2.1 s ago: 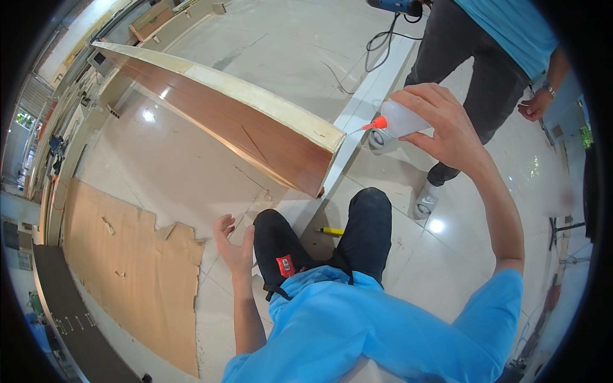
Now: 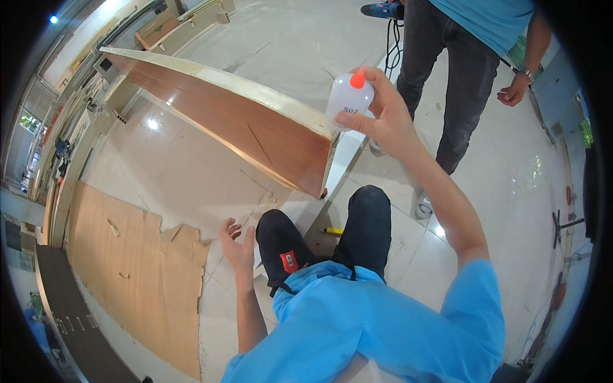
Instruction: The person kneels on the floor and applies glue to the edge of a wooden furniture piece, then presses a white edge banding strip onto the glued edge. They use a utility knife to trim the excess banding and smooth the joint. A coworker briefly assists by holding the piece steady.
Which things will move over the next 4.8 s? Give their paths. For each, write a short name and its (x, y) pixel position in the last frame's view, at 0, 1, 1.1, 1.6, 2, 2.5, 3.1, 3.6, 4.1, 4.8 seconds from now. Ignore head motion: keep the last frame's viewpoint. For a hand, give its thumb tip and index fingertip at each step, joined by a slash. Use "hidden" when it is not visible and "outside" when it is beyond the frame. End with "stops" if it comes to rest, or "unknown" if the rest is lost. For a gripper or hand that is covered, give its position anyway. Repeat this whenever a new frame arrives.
white glue bottle with red nozzle: (351, 100) (368, 101) (356, 112) (391, 136) (315, 208) (313, 205) (328, 212) (340, 218) (385, 198) (400, 139)
left hand: (251, 229)/(231, 219) (269, 215)/(248, 201) (274, 211)/(252, 196) (291, 208)/(265, 190) (323, 234)/(314, 213) (323, 267)/(327, 243) (382, 207)/(355, 147) (348, 205)/(356, 191) (316, 228)/(311, 218) (338, 148)/(287, 120)
right hand: (337, 125)/(346, 79) (353, 119)/(367, 78) (347, 127)/(362, 84) (376, 149)/(395, 119) (303, 227)/(316, 192) (306, 217)/(316, 190) (327, 228)/(330, 215) (327, 225)/(345, 202) (368, 209)/(390, 183) (395, 155)/(397, 117)

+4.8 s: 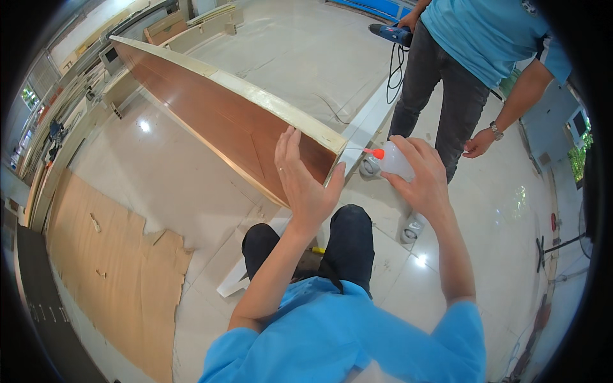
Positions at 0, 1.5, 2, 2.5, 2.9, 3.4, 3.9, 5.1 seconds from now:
white glue bottle with red nozzle: (397, 160) (394, 164) (398, 151) (397, 145) (403, 142) (378, 128) (350, 121) (410, 201)
left hand: (338, 164)/(295, 132) (340, 186)/(330, 175) (332, 183)/(324, 183) (329, 213)/(322, 213) (326, 222)/(319, 222) (322, 232)/(317, 230) (308, 243)/(303, 243) (257, 83)/(259, 93)
right hand: (391, 175)/(396, 139) (383, 180)/(393, 146) (394, 167)/(393, 131) (398, 160)/(392, 127) (402, 157)/(398, 123) (364, 142)/(379, 106) (341, 134)/(355, 95) (405, 200)/(417, 188)

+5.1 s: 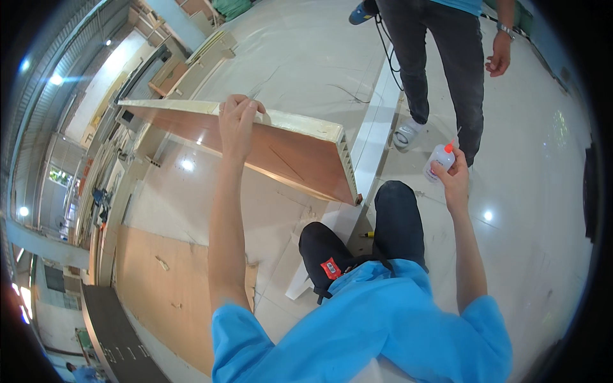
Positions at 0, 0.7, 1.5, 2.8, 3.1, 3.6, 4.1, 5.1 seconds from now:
white glue bottle with red nozzle: (441, 162) (427, 152) (306, 219) (275, 229) (285, 232) (288, 226) (246, 241) (299, 266)
left hand: (253, 104)/(261, 111) (251, 133)/(269, 133) (337, 227)/(321, 213) (313, 230)/(295, 221) (317, 236)/(299, 229) (322, 224)/(301, 213) (274, 247)/(256, 246) (310, 268)/(296, 263)
right hand: (434, 163)/(444, 146) (413, 161)/(426, 138) (332, 189)/(355, 147) (352, 177)/(357, 139) (353, 174)/(356, 142) (355, 174)/(358, 142) (409, 163)/(408, 153) (386, 242)/(387, 233)

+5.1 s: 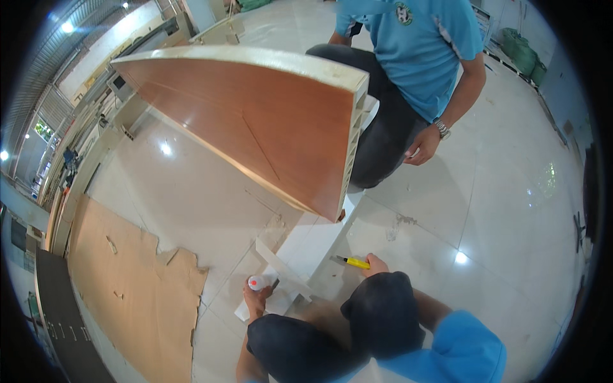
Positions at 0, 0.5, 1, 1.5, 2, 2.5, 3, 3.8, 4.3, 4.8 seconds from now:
yellow utility knife: (356, 262) (370, 248) (399, 201) (423, 141) (399, 216) (377, 215) (405, 202) (440, 200) stops
left hand: (269, 286)/(254, 278) (271, 287)/(253, 275) (254, 290)/(241, 278) (178, 187)/(172, 174) (237, 45)/(247, 65) (226, 55)/(242, 78) (221, 61)/(246, 80) (226, 62)/(250, 77) (228, 58)/(252, 73) (228, 57)/(253, 71)
right hand: (364, 270)/(366, 261) (364, 254)/(364, 249) (394, 205)/(385, 193) (407, 170)/(392, 137) (382, 222)/(378, 208) (368, 222)/(369, 221) (395, 208)/(398, 210) (426, 205)/(421, 210) (429, 202)/(424, 208) (430, 202)/(426, 208)

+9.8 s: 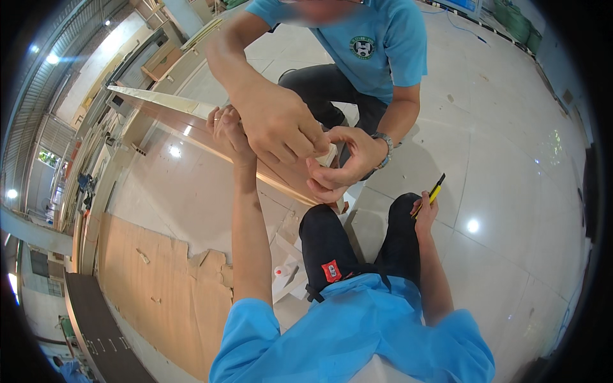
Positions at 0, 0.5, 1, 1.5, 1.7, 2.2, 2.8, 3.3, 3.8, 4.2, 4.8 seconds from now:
yellow utility knife: (435, 193) (435, 193) (435, 192) (436, 193) (435, 193) (407, 190) (358, 174) stops
left hand: (227, 114)/(247, 112) (230, 116)/(240, 108) (229, 114)/(254, 114) (229, 114)/(254, 114) (229, 114)/(254, 114) (229, 113)/(254, 113) (326, 175)/(306, 123) (336, 183)/(302, 124) (338, 182)/(304, 124) stops
right hand: (426, 190)/(422, 195) (426, 190)/(423, 195) (426, 189)/(423, 193) (426, 190)/(423, 192) (427, 190)/(424, 193) (404, 194)/(397, 185) (355, 185)/(353, 161) (349, 192)/(351, 148) (353, 193)/(359, 175) (353, 192)/(369, 185) (353, 193)/(368, 186)

